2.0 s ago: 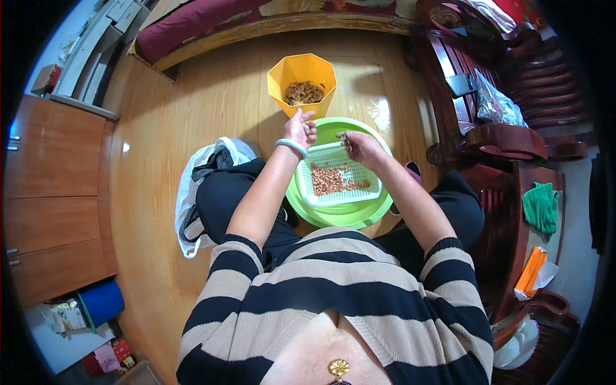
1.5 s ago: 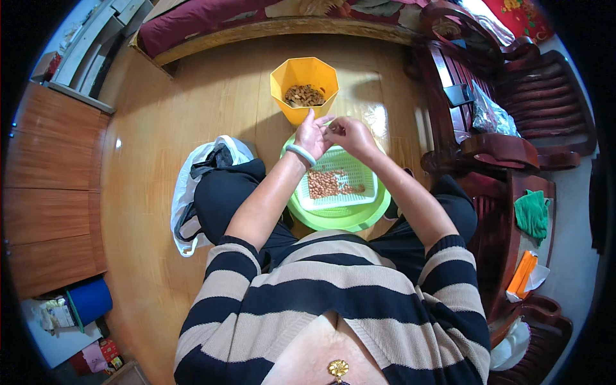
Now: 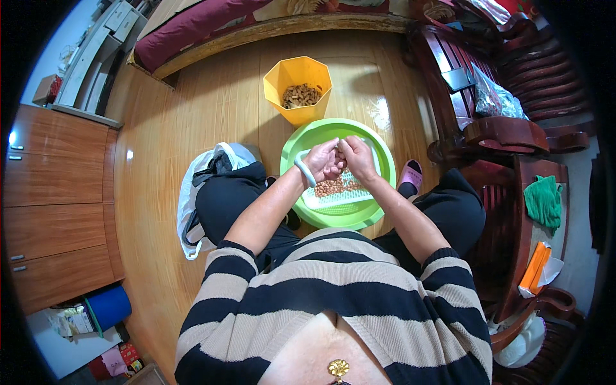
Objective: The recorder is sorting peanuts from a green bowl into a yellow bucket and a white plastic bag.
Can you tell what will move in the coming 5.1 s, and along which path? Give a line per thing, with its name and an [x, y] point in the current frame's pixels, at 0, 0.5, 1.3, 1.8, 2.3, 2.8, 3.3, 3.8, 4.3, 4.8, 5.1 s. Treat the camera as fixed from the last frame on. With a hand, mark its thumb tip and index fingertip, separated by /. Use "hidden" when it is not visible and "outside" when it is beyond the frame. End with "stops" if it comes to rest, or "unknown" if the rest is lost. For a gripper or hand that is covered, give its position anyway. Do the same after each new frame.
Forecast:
white plastic bag with black inner bag: [204, 187] [204, 187] [204, 187] [204, 187] [214, 199] [221, 193] [232, 193] [232, 194] [224, 193] [226, 188] [220, 189]
left hand: [338, 138]/[345, 156] [339, 146]/[337, 161] [312, 121]/[323, 121] [209, 120]/[214, 128] [228, 180]/[227, 174] [241, 187]/[238, 186] [267, 191]/[270, 193] [270, 181]/[277, 184] [260, 164]/[267, 165] [263, 152]/[269, 154] [257, 180]/[262, 182]
right hand: [341, 142]/[343, 145] [348, 143]/[345, 150] [341, 136]/[340, 137] [339, 154]/[340, 157] [342, 160]/[342, 162] [351, 172]/[354, 175] [353, 180]/[353, 183] [354, 187]/[356, 188] [354, 187]/[357, 189] [340, 191]/[344, 192] [351, 162]/[354, 164]

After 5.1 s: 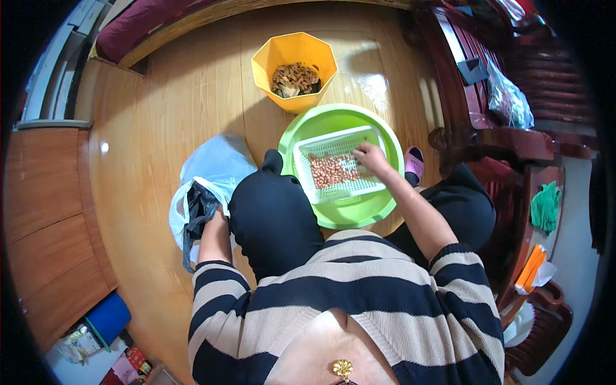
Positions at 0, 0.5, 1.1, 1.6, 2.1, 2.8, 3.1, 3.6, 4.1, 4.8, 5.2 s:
white plastic bag with black inner bag: [207, 191] [199, 191] [192, 203] stops
handful of unshelled peanuts: hidden hidden [177, 233] [337, 124] [325, 116] [262, 86] [267, 81] [270, 79] [332, 121] [337, 171] [342, 166]
peanut pod: hidden hidden hidden hidden hidden hidden hidden hidden [340, 92] [348, 145] [350, 148]
left hand: [247, 176]/[253, 177] [210, 194]/[215, 193] [160, 220]/[171, 217] [336, 95]/[351, 109] [323, 91]/[336, 102] [237, 74]/[257, 71] [243, 67]/[264, 65] [241, 64]/[263, 73] [330, 87]/[338, 104] [342, 136]/[347, 155] [345, 144]/[348, 158]
right hand: [352, 153]/[354, 154] [342, 151]/[343, 153] [318, 137]/[320, 139] [364, 102]/[352, 96] [352, 111]/[349, 110] [299, 55]/[300, 55] [286, 36]/[287, 37] [307, 61]/[307, 55] [345, 98]/[340, 91] [350, 152]/[352, 149] [352, 145]/[346, 151]

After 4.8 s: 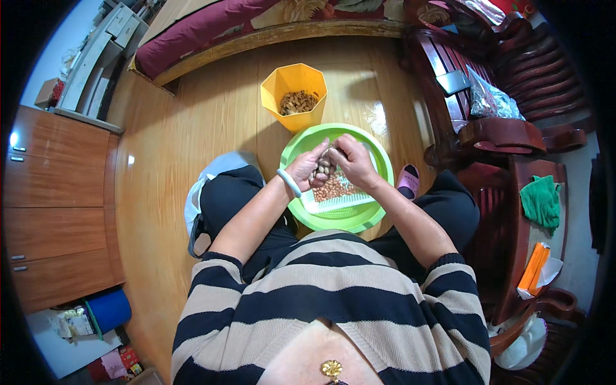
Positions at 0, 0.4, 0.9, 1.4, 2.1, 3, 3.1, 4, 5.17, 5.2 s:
handful of unshelled peanuts: [322, 169] [329, 168] [333, 165] [325, 163] [325, 155] [328, 155] [328, 155] [329, 162] stops
peanut pod: [330, 146] [336, 152] [343, 150] [343, 147] [329, 138] hidden hidden hidden hidden hidden
left hand: [326, 140]/[331, 156] [331, 148]/[334, 161] [337, 148]/[340, 159] [330, 146]/[329, 157] [325, 138]/[326, 149] [325, 134]/[338, 141] [324, 134]/[334, 143] [330, 138]/[337, 151] [331, 141]/[337, 157] [330, 142]/[336, 157]
right hand: [331, 151]/[334, 149] [339, 151]/[333, 155] [350, 142]/[338, 145] [352, 143]/[342, 145] [329, 139]/[331, 141] [334, 142]/[335, 139] [339, 139]/[339, 136] [338, 142]/[341, 142] [335, 143]/[338, 148] [335, 143]/[336, 149]

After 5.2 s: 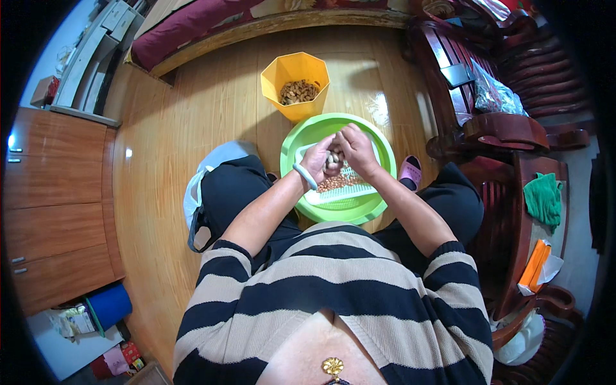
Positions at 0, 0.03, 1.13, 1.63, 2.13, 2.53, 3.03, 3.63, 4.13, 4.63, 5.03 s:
handful of unshelled peanuts: [334, 160] [331, 158] [328, 148] [324, 146] [311, 116] [320, 129] [331, 146] [328, 150] [335, 154] [331, 153] [328, 153]
peanut pod: hidden hidden hidden hidden hidden [319, 115] [343, 126] [337, 128] [339, 135] [350, 144] [335, 136]
left hand: [333, 132]/[339, 148] [333, 132]/[339, 148] [340, 153]/[333, 148] [331, 132]/[330, 135] [312, 103]/[316, 100] [327, 116]/[330, 122] [336, 124]/[340, 134] [332, 123]/[336, 137] [336, 129]/[340, 148] [331, 150]/[320, 158] [331, 127]/[328, 147]
right hand: [338, 134]/[340, 139] [338, 133]/[339, 139] [346, 142]/[347, 140] [338, 132]/[337, 130] [302, 61]/[308, 55] [321, 116]/[326, 113] [342, 120]/[340, 125] [339, 130]/[340, 130] [341, 132]/[340, 141] [350, 139]/[350, 146] [335, 136]/[333, 138]

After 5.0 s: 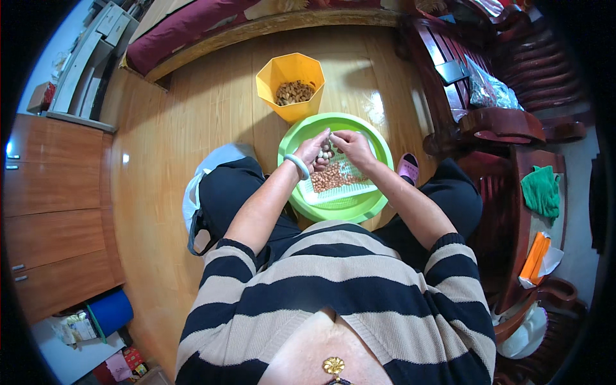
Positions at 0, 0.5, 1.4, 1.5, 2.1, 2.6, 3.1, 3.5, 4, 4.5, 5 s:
handful of unshelled peanuts: [324, 153] [312, 131] [325, 144] [326, 142] [325, 150] [327, 149] [324, 158] [323, 146] [311, 133] [322, 142] [320, 140]
peanut pod: hidden hidden [333, 122] [333, 120] [329, 128] [335, 134] [343, 140] [326, 127] hidden hidden hidden
left hand: [327, 127]/[325, 147] [307, 112]/[313, 118] [326, 120]/[332, 132] [324, 119]/[331, 130] [325, 119]/[333, 139] [328, 125]/[333, 143] [329, 132]/[326, 150] [325, 120]/[331, 138] [299, 110]/[310, 122] [315, 116]/[329, 128] [317, 114]/[328, 130]
right hand: [331, 136]/[329, 138] [298, 71]/[302, 67] [336, 119]/[339, 124] [335, 119]/[335, 123] [330, 131]/[334, 132] [339, 128]/[335, 134] [342, 141]/[348, 140] [325, 131]/[324, 129] [296, 75]/[305, 75] [326, 134]/[330, 130] [334, 129]/[336, 122]

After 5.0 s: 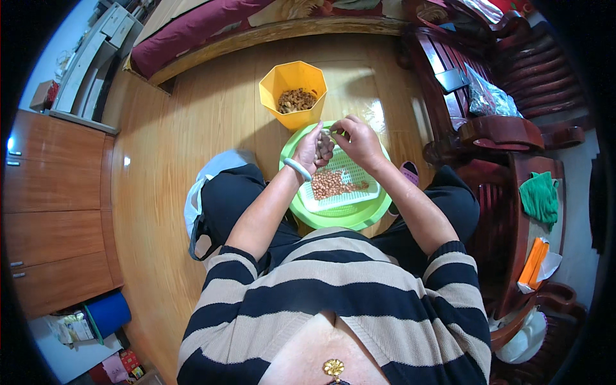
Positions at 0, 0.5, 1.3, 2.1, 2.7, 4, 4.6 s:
handful of unshelled peanuts: [322, 147] [321, 150] [326, 163] [322, 154] [320, 149] [327, 155] [329, 159]
peanut pod: [332, 132] [333, 127] [334, 134] [345, 149] [313, 107] hidden hidden
left hand: [319, 122]/[331, 138] [324, 124]/[330, 136] [331, 130]/[341, 150] [334, 146]/[326, 159] [311, 122]/[323, 139] [329, 128]/[336, 145] [331, 132]/[339, 148]
right hand: [336, 137]/[338, 130] [335, 132]/[332, 128] [335, 136]/[342, 139] [343, 150]/[348, 148] [311, 108]/[317, 107] [337, 137]/[336, 136] [336, 138]/[335, 144]

